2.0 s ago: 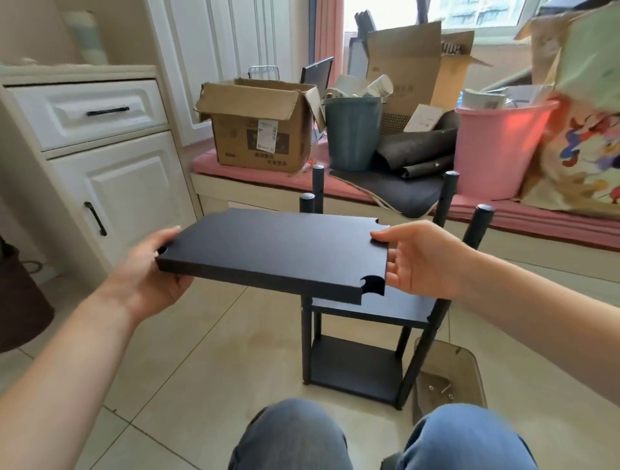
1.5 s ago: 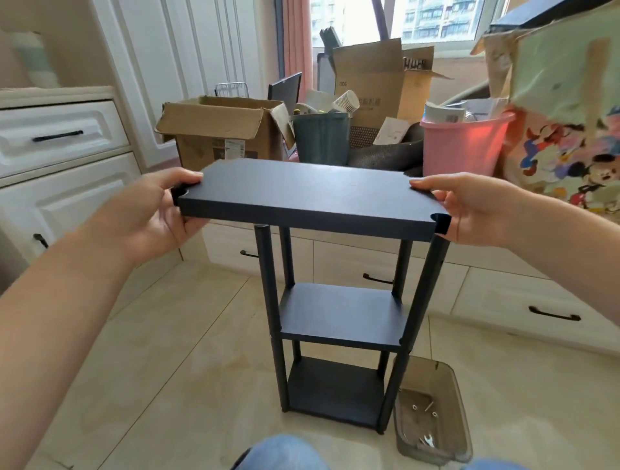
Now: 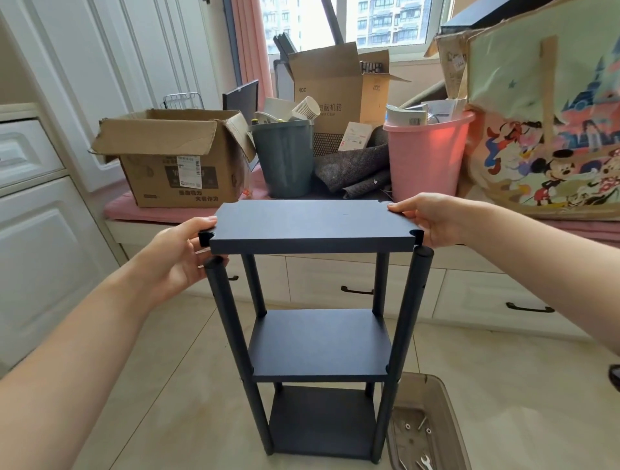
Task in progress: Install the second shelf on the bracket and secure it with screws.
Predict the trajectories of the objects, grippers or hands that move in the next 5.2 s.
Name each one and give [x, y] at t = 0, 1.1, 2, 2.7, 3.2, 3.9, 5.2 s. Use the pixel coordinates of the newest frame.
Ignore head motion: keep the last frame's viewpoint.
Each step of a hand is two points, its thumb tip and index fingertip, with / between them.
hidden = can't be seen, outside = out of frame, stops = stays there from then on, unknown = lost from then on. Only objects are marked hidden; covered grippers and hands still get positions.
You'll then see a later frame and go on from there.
black shelf panel: [312, 223] [321, 230] [327, 228] [327, 226] [329, 226] [328, 248] [325, 264]
left hand: [218, 217]/[224, 221] [232, 232]/[237, 239] [235, 229]/[248, 244] [238, 218]/[248, 243] [255, 200]/[257, 221] [247, 225]/[249, 224] [254, 256]/[257, 266]
right hand: [386, 212]/[384, 221] [390, 215]/[390, 223] [398, 213]/[398, 222] [400, 208]/[399, 217] [401, 209]/[400, 218] [392, 220]/[390, 227] [393, 239]/[388, 255]

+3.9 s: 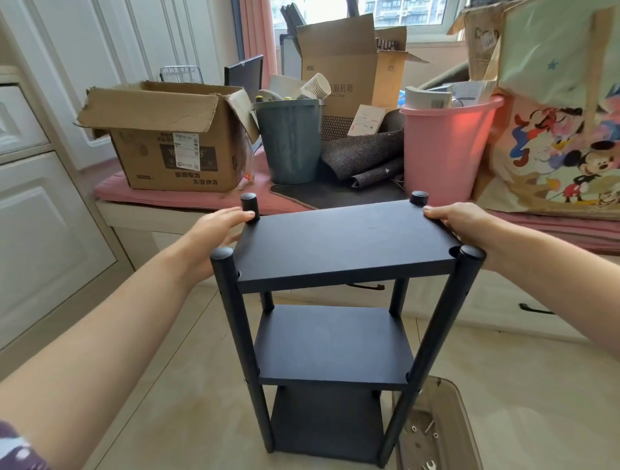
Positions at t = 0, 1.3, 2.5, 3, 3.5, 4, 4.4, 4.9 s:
black shelf panel: [344, 242] [340, 260] [314, 282] [318, 288] [312, 279] [322, 277] [336, 277] [344, 276]
black four-post rack frame: [333, 346] [333, 346] [326, 372] [327, 371] [334, 363] [327, 377] [329, 385] [343, 389]
left hand: [251, 213]/[253, 211] [259, 249]/[262, 260] [251, 309]/[248, 319] [277, 323]/[260, 325] [304, 310]/[290, 299] [328, 313]/[318, 301] [359, 326]/[343, 301] [350, 318]/[336, 292]
right hand: [420, 213]/[414, 221] [418, 234]/[411, 253] [428, 274]/[434, 245] [439, 288]/[412, 234] [386, 301]/[374, 273] [371, 332]/[364, 328] [400, 327]/[386, 317] [435, 333]/[407, 316]

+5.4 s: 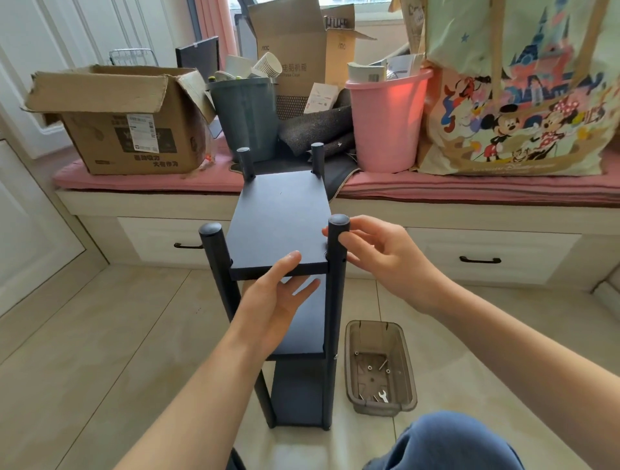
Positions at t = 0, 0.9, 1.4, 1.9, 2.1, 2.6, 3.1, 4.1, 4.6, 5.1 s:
black shelf panel: [281, 217] [308, 220] [319, 227] [301, 220] [301, 220] [288, 215] [283, 217] stops
black four-post rack frame: [295, 316] [330, 304] [342, 297] [326, 301] [323, 308] [306, 315] [294, 316] [294, 320] stops
silver screw: hidden hidden hidden hidden [363, 350] [366, 241] [352, 261] [349, 258] [351, 257] hidden
left hand: [300, 254]/[299, 244] [310, 243]/[313, 238] [330, 248]/[344, 253] [335, 246]/[329, 242] [341, 254]/[340, 247] [332, 259]/[325, 238] [326, 259]/[327, 241] [327, 260]/[331, 243] [329, 261]/[333, 245] [282, 234]/[295, 226]
right hand: [342, 238]/[328, 230] [370, 382]/[372, 378] [369, 395]/[365, 388] [360, 383]/[366, 382] [362, 361]/[367, 361] [368, 255]/[370, 260] [349, 275]/[356, 282] [343, 261]/[352, 259] [345, 262]/[351, 257] [341, 250]/[334, 203]

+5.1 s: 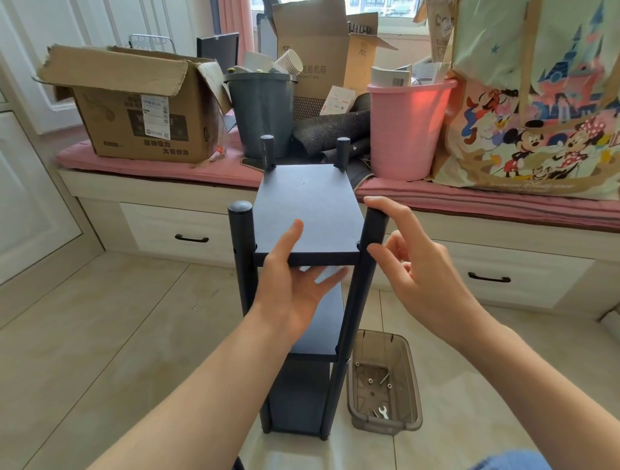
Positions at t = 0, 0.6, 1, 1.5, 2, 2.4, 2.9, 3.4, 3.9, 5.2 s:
left hand: [306, 224]/[317, 218] [310, 231]/[308, 220] [307, 233]/[308, 217] [342, 241]/[339, 224] [346, 252]/[346, 235] [347, 249]/[349, 234] [348, 247]/[355, 232] [346, 247]/[355, 230] [345, 244]/[354, 230] [308, 221]/[324, 219]
right hand: [370, 247]/[368, 194] [369, 251]/[367, 199] [365, 251]/[364, 198] [373, 253]/[375, 196] [375, 258]/[383, 238] [373, 258]/[377, 252] [377, 263]/[381, 257] [375, 257]/[382, 258] [369, 257]/[373, 256] [364, 253]/[366, 190]

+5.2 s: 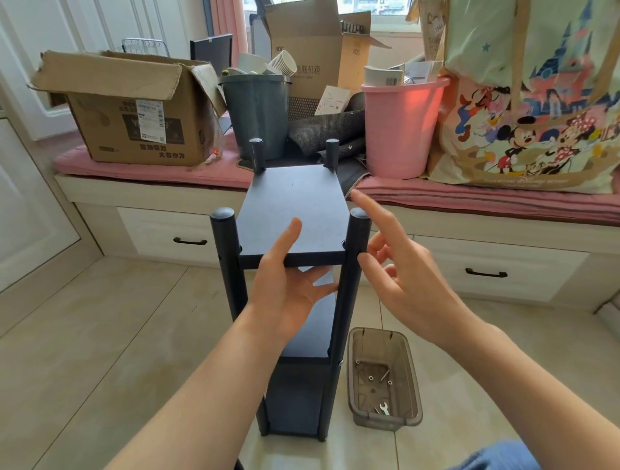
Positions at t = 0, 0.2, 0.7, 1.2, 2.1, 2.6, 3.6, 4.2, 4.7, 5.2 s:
black shelf panel: [294, 208] [291, 209] [293, 205] [292, 202] [291, 213] [291, 215] [282, 220] [290, 211] [294, 208] [296, 222]
black four-post rack frame: [300, 320] [298, 319] [296, 317] [290, 309] [292, 310] [294, 311] [294, 308] [290, 315] [291, 319] [295, 324]
left hand: [303, 223]/[320, 220] [309, 231]/[317, 235] [299, 244]/[300, 236] [195, 226]/[203, 234] [256, 130]/[263, 161] [252, 127]/[252, 150] [283, 157]/[272, 190] [284, 196]/[276, 220] [286, 205]/[280, 220] [288, 206]/[277, 222]
right hand: [359, 253]/[359, 191] [345, 256]/[344, 203] [349, 254]/[345, 202] [345, 259]/[344, 204] [344, 257]/[336, 207] [344, 255]/[337, 203] [341, 253]/[338, 200] [365, 169]/[358, 200] [336, 130]/[334, 160] [329, 135]/[321, 156]

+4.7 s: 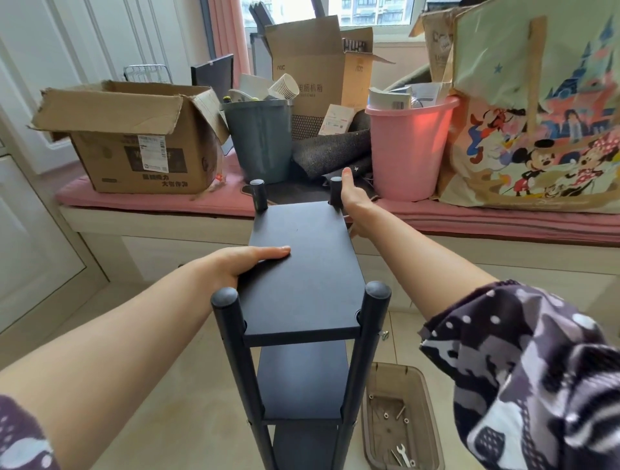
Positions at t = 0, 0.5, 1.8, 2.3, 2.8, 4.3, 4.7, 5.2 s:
black shelf panel: [302, 264] [304, 269] [296, 270] [297, 268] [300, 284] stops
black four-post rack frame: [302, 381] [307, 386] [302, 402] [303, 394] [306, 421] [306, 417] stops
silver screw: [384, 334] [384, 334] [384, 334] [384, 334] [393, 347] [386, 345] [383, 347] [379, 348]
left hand: [294, 258]/[287, 279] [295, 260]/[285, 278] [253, 293]/[268, 309] [241, 288]/[217, 253] [366, 335]/[368, 340] [356, 333]/[350, 315] [345, 327]/[346, 323] [343, 336]/[337, 311]
right hand: [343, 168]/[342, 196] [336, 172]/[328, 193] [334, 267]/[337, 294] [350, 268]/[344, 289] [402, 335]/[384, 278] [386, 338]/[378, 296] [383, 344]/[383, 297] [376, 342]/[377, 299]

